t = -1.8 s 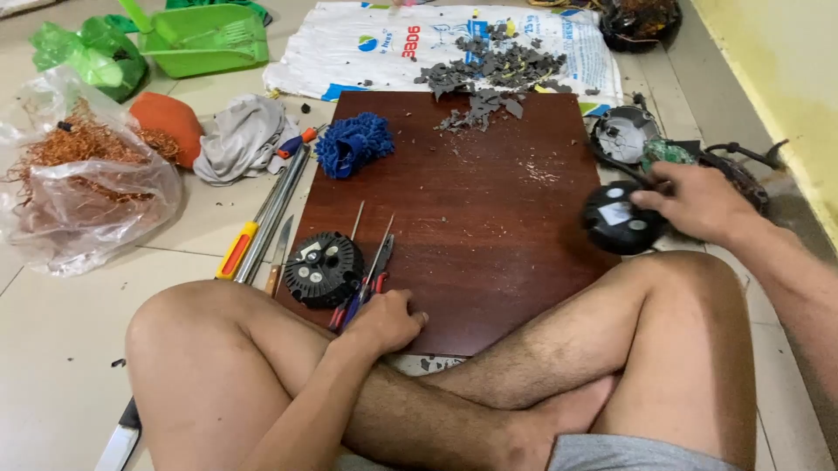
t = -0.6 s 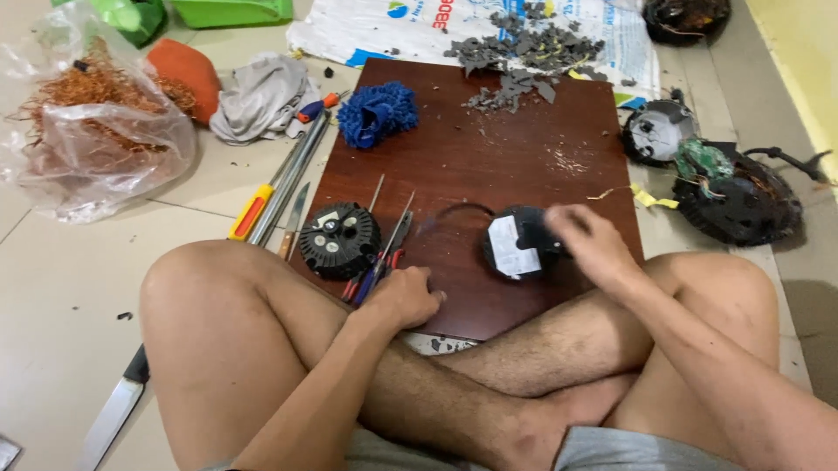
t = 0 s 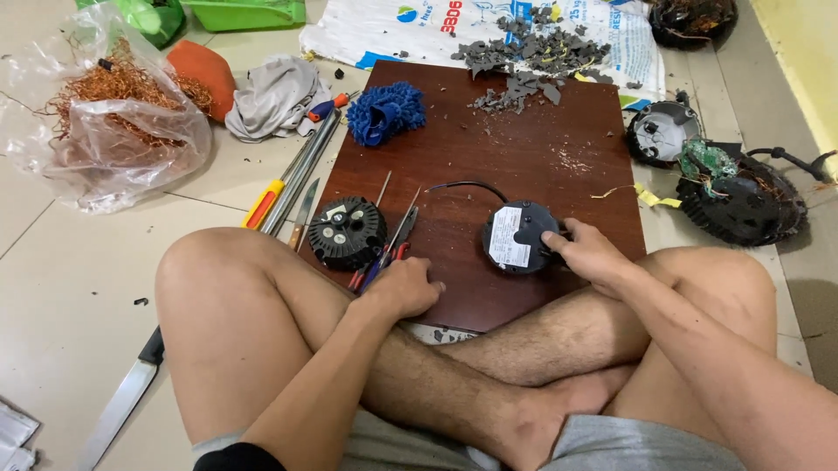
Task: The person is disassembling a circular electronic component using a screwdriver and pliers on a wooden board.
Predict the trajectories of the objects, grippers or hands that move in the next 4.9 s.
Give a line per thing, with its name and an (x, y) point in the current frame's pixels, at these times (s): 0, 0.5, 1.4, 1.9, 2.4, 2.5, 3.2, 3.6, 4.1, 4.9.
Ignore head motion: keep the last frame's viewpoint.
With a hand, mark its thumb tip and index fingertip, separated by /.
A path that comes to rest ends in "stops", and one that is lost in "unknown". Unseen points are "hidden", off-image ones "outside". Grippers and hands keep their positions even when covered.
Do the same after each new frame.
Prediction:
black round driver with white label and cables: (521, 237) (523, 237) (527, 241) (571, 224) (553, 234) (550, 234) (551, 235) (561, 232) (570, 237) (562, 221)
black finned round housing: (347, 233) (347, 233) (347, 233) (347, 233) (352, 218) (360, 221) (322, 197) (321, 216) stops
yellow and red screwdriver: (380, 199) (380, 199) (380, 199) (398, 210) (421, 186) (421, 186) (421, 186) (405, 172) (474, 251) (502, 278)
left hand: (437, 285)/(428, 276) (438, 284)/(427, 278) (402, 263)/(388, 259) (386, 255)/(380, 262) (375, 215)/(357, 189) (391, 244)/(333, 191) (357, 201)/(302, 191) (382, 221)/(374, 209) (466, 275)/(447, 266) (495, 290)/(494, 274)
right hand: (533, 233)/(561, 224) (548, 232)/(560, 225) (520, 220)/(540, 216) (577, 219)/(591, 211) (534, 216)/(562, 228) (538, 218)/(570, 227) (553, 217)/(582, 222) (563, 208)/(583, 210) (568, 220)/(593, 209) (571, 207)/(596, 199)

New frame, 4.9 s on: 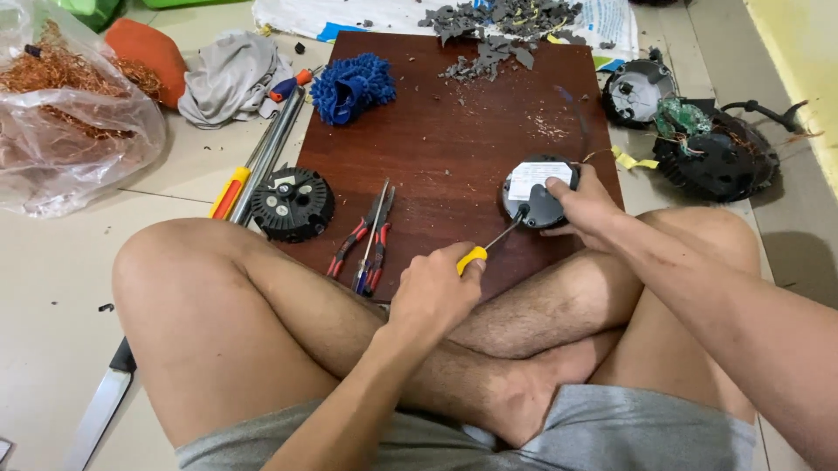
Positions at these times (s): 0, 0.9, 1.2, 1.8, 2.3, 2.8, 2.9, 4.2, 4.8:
black round driver with white label and cables: (540, 194) (527, 207) (523, 208) stops
yellow and red screwdriver: (479, 254) (485, 283) (488, 281) (493, 281) (487, 278) (485, 281) (485, 279) (486, 279) (480, 284)
left hand: (475, 267)/(473, 251) (481, 301)/(483, 272) (491, 289)/(482, 284) (491, 300)/(478, 281) (477, 298)/(473, 282) (483, 300)/(467, 283) (484, 289)/(466, 291) (474, 285)/(452, 297) (466, 306)/(449, 279)
right hand: (547, 179)/(571, 169) (529, 199)/(547, 175) (522, 203)/(538, 178) stops

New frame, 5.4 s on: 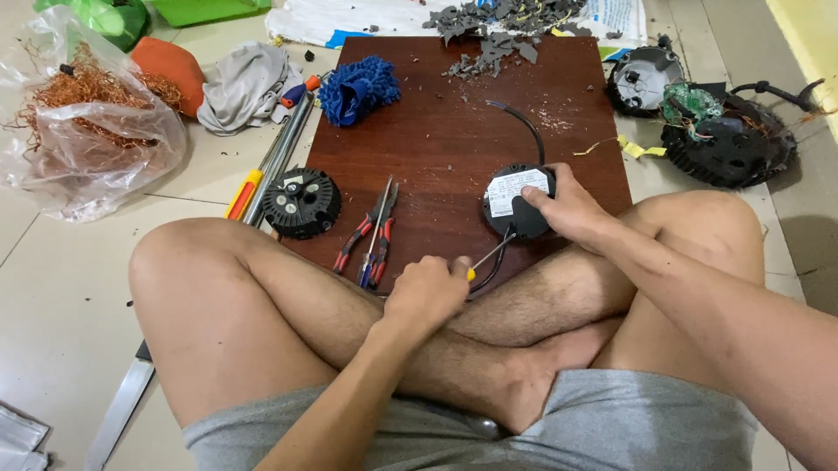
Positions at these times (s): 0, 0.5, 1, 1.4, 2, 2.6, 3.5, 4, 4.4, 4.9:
yellow and red screwdriver: (473, 271) (436, 232) (418, 248) (418, 248) (430, 234) (472, 281) (468, 278) (470, 282) (470, 283) (424, 237)
left hand: (463, 265)/(449, 283) (445, 252)/(425, 240) (494, 232)/(500, 232) (497, 236)/(497, 231) (433, 245)/(425, 236) (469, 301)/(469, 273) (466, 288)/(452, 285) (473, 273)/(472, 285) (470, 268)/(468, 283) (427, 241)/(411, 240)
right hand: (521, 191)/(540, 173) (519, 188)/(556, 182) (519, 191)/(552, 181) (515, 197)/(544, 183) (524, 189)/(547, 174) (517, 194)/(540, 171) (514, 197)/(535, 169) (514, 195)/(536, 169) (517, 192)/(541, 169) (516, 191)/(543, 179)

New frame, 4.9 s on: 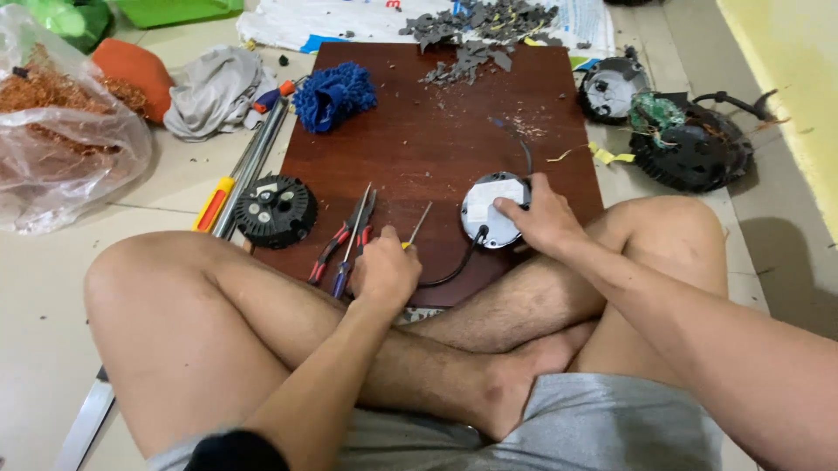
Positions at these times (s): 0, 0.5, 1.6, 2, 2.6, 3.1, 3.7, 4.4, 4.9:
black round driver with white label and cables: (496, 211) (498, 210) (480, 215) (491, 216) (487, 213) (490, 216) (501, 211) (501, 211) (490, 207)
left hand: (409, 251)/(394, 249) (483, 251)/(485, 241) (430, 261)/(424, 266) (437, 264)/(431, 270) (436, 266)/(433, 268) (439, 267)/(435, 270) (457, 273)/(460, 275) (459, 268)/(454, 277) (405, 271)/(386, 254)
right hand: (498, 201)/(525, 188) (499, 205)/(523, 189) (491, 211)/(494, 181) (515, 222)/(524, 189) (515, 216)/(516, 180) (516, 217)/(532, 179) (476, 274)/(472, 268) (654, 124)/(645, 128) (476, 223)/(517, 183)

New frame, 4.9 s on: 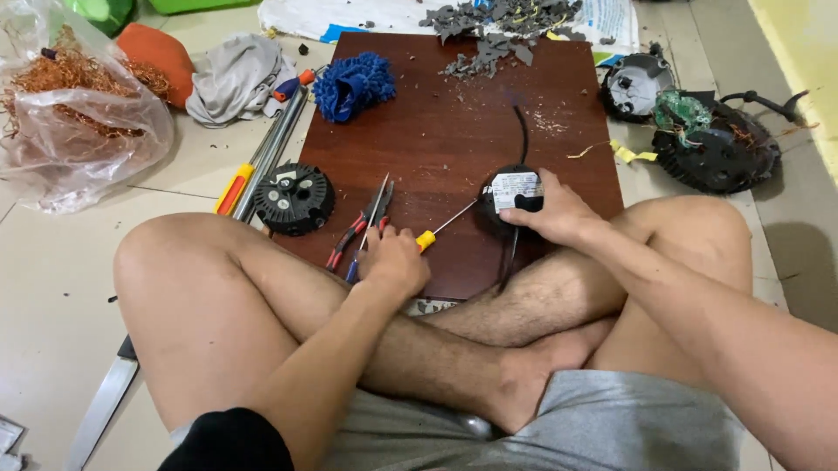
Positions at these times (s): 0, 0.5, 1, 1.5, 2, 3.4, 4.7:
black round driver with white label and cables: (513, 198) (512, 199) (518, 191) (513, 200) (540, 186) (531, 185) (540, 190)
yellow and red screwdriver: (424, 241) (438, 251) (440, 253) (439, 250) (440, 249) (444, 269) (444, 269)
shiny metal tube: (271, 152) (271, 152) (271, 152) (271, 152) (271, 152) (280, 150) (429, 182)
left hand: (423, 260)/(404, 242) (433, 273)/(423, 261) (430, 273)/(423, 259) (433, 270)/(425, 261) (440, 267)/(425, 260) (269, 204)/(248, 210) (454, 197)/(445, 228)
right hand: (497, 214)/(539, 175) (487, 232)/(540, 174) (486, 207)/(553, 167) (508, 193)/(556, 187) (543, 178)/(569, 201) (577, 157)/(565, 191) (577, 162)/(556, 179)

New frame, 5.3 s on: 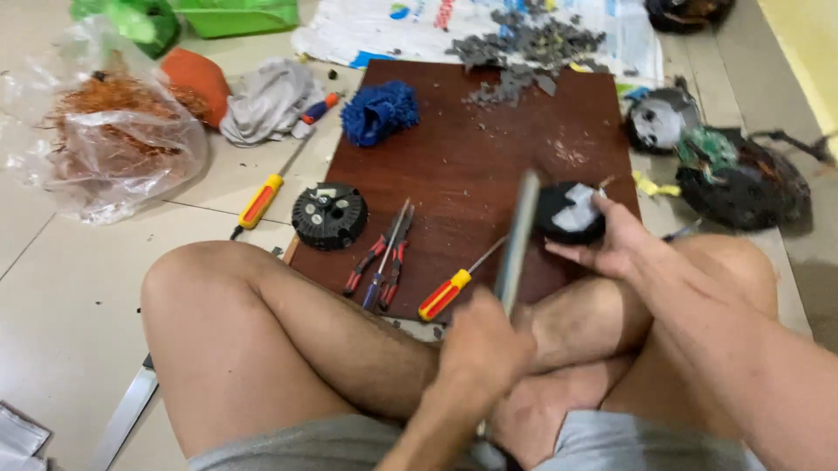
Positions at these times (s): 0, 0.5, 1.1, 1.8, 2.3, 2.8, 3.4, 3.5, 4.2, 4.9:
black round driver with white label and cables: (568, 213) (549, 215) (542, 216) (531, 216) (527, 222) (526, 222) (528, 226) (529, 227) (522, 231) (529, 229)
shiny metal tube: (505, 298) (502, 261) (481, 301) (479, 322) (472, 334) (472, 334) (479, 334) (479, 338) (424, 226) (473, 357)
left hand: (519, 315)/(492, 318) (517, 285)/(495, 267) (493, 320)/(471, 321) (490, 335)/(476, 334) (485, 339)/(470, 336) (489, 329)/(472, 347) (492, 337)/(470, 344) (492, 337)/(475, 348) (453, 230)/(432, 240) (485, 348)/(467, 357)
right hand: (594, 195)/(573, 203) (571, 225)/(561, 227) (545, 256)/(571, 197) (532, 254)/(568, 211) (532, 251)/(573, 226) (535, 254)/(574, 231) (538, 265)/(571, 230) (539, 265)/(571, 230) (527, 262)/(568, 229) (540, 261)/(572, 219)

